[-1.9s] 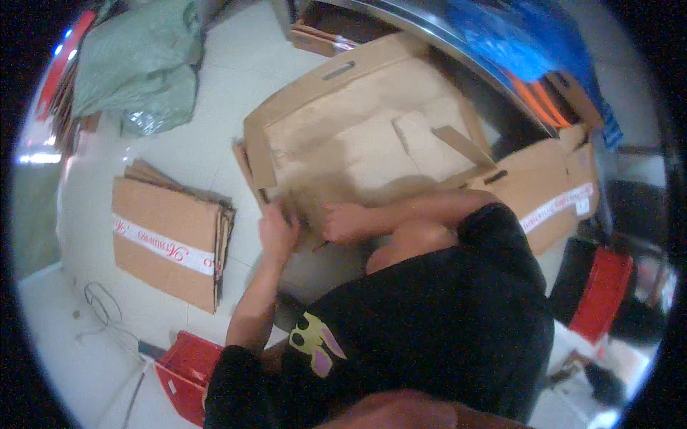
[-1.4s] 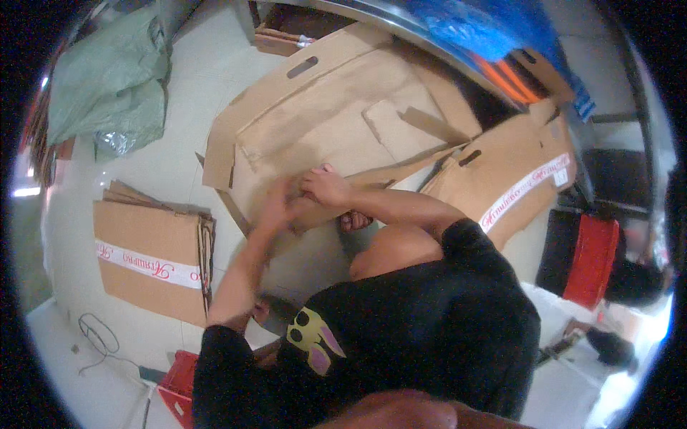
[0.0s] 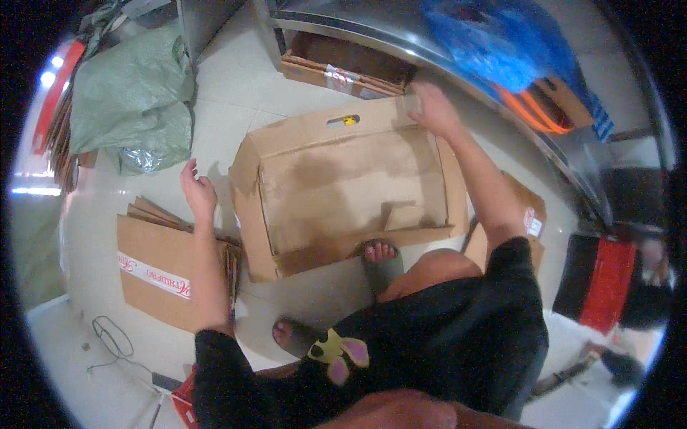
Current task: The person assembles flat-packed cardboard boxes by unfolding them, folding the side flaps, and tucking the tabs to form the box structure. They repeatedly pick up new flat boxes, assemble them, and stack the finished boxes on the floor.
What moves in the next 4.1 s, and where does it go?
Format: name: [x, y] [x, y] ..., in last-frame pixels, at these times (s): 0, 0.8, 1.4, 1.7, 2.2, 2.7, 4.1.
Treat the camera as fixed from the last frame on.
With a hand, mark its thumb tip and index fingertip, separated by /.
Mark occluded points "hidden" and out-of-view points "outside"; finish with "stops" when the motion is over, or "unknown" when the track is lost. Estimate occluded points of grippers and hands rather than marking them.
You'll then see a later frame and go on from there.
brown cardboard box with printed tape: [346, 191] [362, 198] [395, 196] [391, 204] [376, 206] [346, 208] [331, 200]
left hand: [216, 172]/[206, 161] [315, 198]/[312, 164] [370, 201]/[363, 160] [365, 197]/[362, 159] [366, 200]/[355, 166] [374, 198]/[364, 168] [235, 187]/[243, 187]
right hand: [410, 115]/[411, 91] [435, 171]/[452, 152] [495, 185]/[490, 178] [484, 187]/[479, 181] [477, 209]/[474, 205] [391, 219]/[401, 197] [398, 190]/[411, 170]

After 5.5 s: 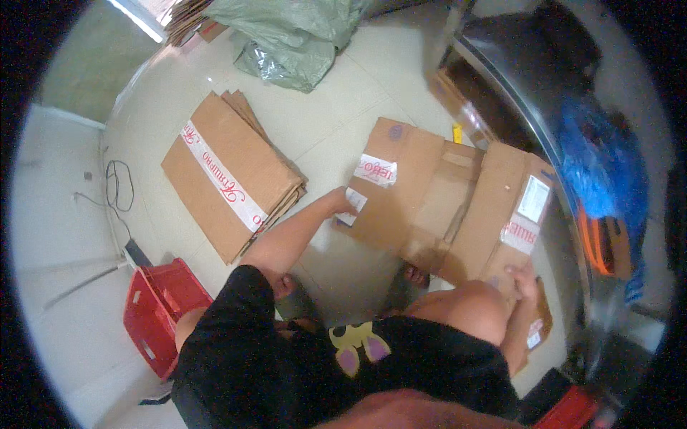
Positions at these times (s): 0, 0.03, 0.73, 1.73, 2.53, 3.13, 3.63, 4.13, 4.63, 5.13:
brown cardboard box with printed tape: [445, 204] [445, 201] [122, 153] [229, 158] [241, 148] stops
stained cardboard box with printed tape: [537, 322] [537, 322] [537, 322] [537, 322] [500, 330] [544, 330] [522, 91] [373, 106] [387, 142] [370, 154]
left hand: [358, 214]/[354, 199] [357, 214]/[353, 198] [92, 99]/[116, 81] [247, 161]/[234, 145] [298, 116]/[305, 99] [402, 140]/[414, 114] [368, 67]/[371, 63] [271, 78]/[262, 80] [325, 171]/[323, 145] [293, 259]/[312, 234]
right hand: [507, 268]/[520, 247] [511, 269]/[524, 246] [230, 116]/[178, 139] [500, 146]/[511, 130] [473, 289]/[478, 295] [577, 393]/[583, 381] unknown

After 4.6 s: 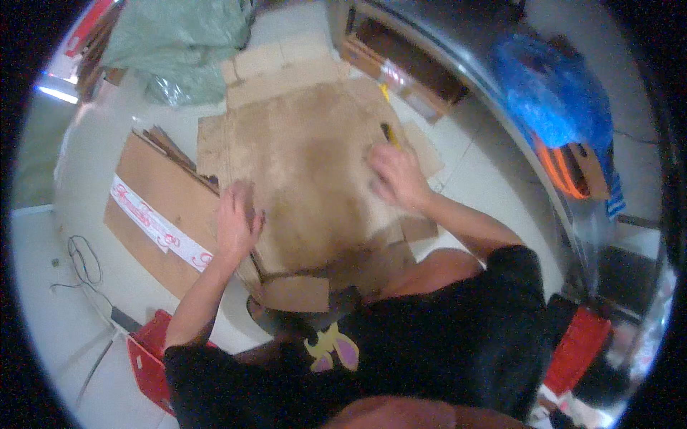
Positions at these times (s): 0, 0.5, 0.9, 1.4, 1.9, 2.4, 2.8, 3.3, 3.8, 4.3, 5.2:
stained cardboard box with printed tape: [311, 177] [300, 181] [311, 184] [296, 176] [315, 167] [298, 170] [300, 151] [303, 156] [310, 157] [295, 144] [321, 169]
left hand: [257, 218]/[244, 192] [263, 314]/[271, 285] [252, 276]/[250, 272] [232, 247]/[216, 243] [289, 238]/[280, 215] [285, 252]/[264, 228] [305, 211]/[287, 201] [312, 243]/[299, 205] [300, 258]/[304, 225] [291, 212]/[265, 205] [288, 177]/[257, 162]
right hand: [382, 193]/[374, 166] [405, 247]/[378, 211] [408, 256]/[394, 238] [393, 190]/[400, 188] [402, 180]/[416, 172] [388, 174]/[393, 171] [367, 170]/[368, 162] [377, 198]/[366, 172] [396, 204]/[384, 190] [367, 168]/[382, 166] [366, 109]/[390, 90]

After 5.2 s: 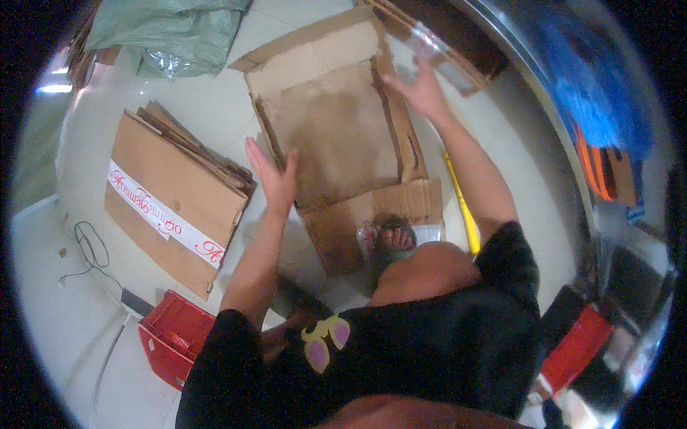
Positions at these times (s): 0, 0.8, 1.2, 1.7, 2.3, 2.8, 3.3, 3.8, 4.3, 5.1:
stained cardboard box with printed tape: [338, 145] [340, 130] [334, 132] [345, 152] [336, 149] [347, 164] [347, 171] [355, 182] hidden [166, 181]
left hand: [300, 155]/[263, 139] [268, 56]/[254, 49] [268, 45]/[260, 48] [289, 99]/[290, 92] [272, 69]/[265, 76] [315, 173]/[310, 142] [284, 134]/[269, 92] [299, 137]/[313, 108] unknown
right hand: [391, 78]/[419, 58] [401, 57]/[400, 50] [355, 112]/[352, 82] [373, 115]/[375, 86] [284, 146]/[276, 122] [385, 108]/[394, 92] [411, 192]/[429, 169] [412, 207]/[420, 184] outside [167, 140]/[163, 115]

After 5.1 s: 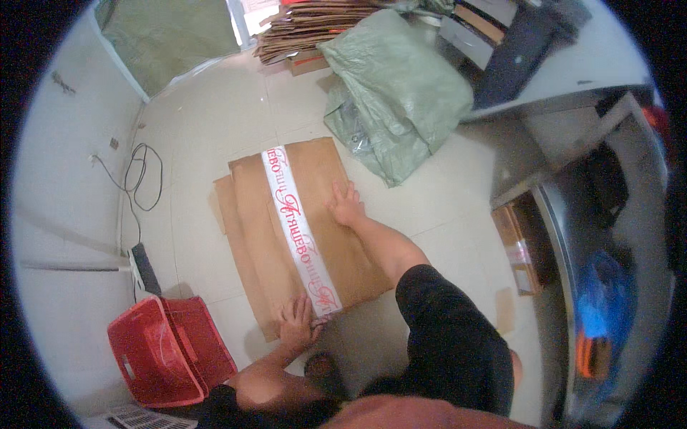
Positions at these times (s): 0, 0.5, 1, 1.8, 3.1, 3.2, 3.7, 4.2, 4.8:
stained cardboard box with printed tape: [301, 231] [319, 230] [338, 250] [343, 252] stops
blue plastic bag: [603, 300] [603, 300] [602, 301] [618, 286] [541, 240] [531, 252] [470, 267] [446, 220] [323, 150]
left hand: [317, 324]/[307, 301] [322, 322]/[307, 296] [331, 291]/[341, 270] [340, 257]/[341, 241] [527, 263]/[517, 257] [513, 268]/[503, 263] [470, 277]/[466, 242] [417, 216]/[417, 207] [297, 136]/[309, 137]
right hand: [326, 201]/[336, 179] [344, 217]/[343, 193] [584, 281]/[594, 280] [625, 296]/[634, 294] [496, 305]/[497, 290] [491, 318]/[498, 296] [480, 275]/[480, 256] [425, 252]/[420, 224] [335, 156]/[329, 110]

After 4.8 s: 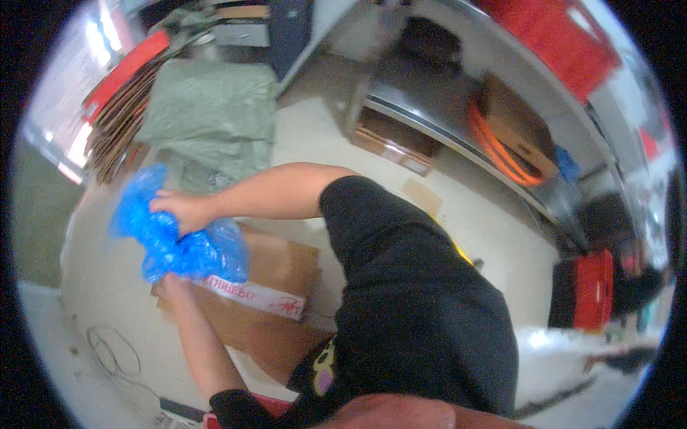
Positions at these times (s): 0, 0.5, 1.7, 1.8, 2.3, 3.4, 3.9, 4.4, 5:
blue plastic bag: [177, 236] [149, 255] hidden hidden [214, 174] stops
green woven sack: [213, 118] [215, 118] [232, 134] stops
nested open cardboard trays: [395, 142] [395, 142] [394, 155] [397, 157] [413, 183] [416, 191] [420, 204] [420, 204] [413, 207]
left hand: [159, 235]/[168, 225] [155, 254]/[149, 256] [219, 201]/[215, 196] [221, 204]/[218, 200] [262, 214]/[262, 204] [397, 232]/[390, 227] [389, 265]/[380, 247] [391, 260]/[378, 251] [372, 261]/[357, 253]
right hand: [184, 237]/[154, 212] [228, 148]/[220, 131] [390, 163]/[390, 160] [392, 168]/[392, 165] [420, 235]/[425, 225] [409, 242]/[410, 240] [397, 261]/[401, 257] [407, 275]/[405, 265] [404, 276]/[402, 267]

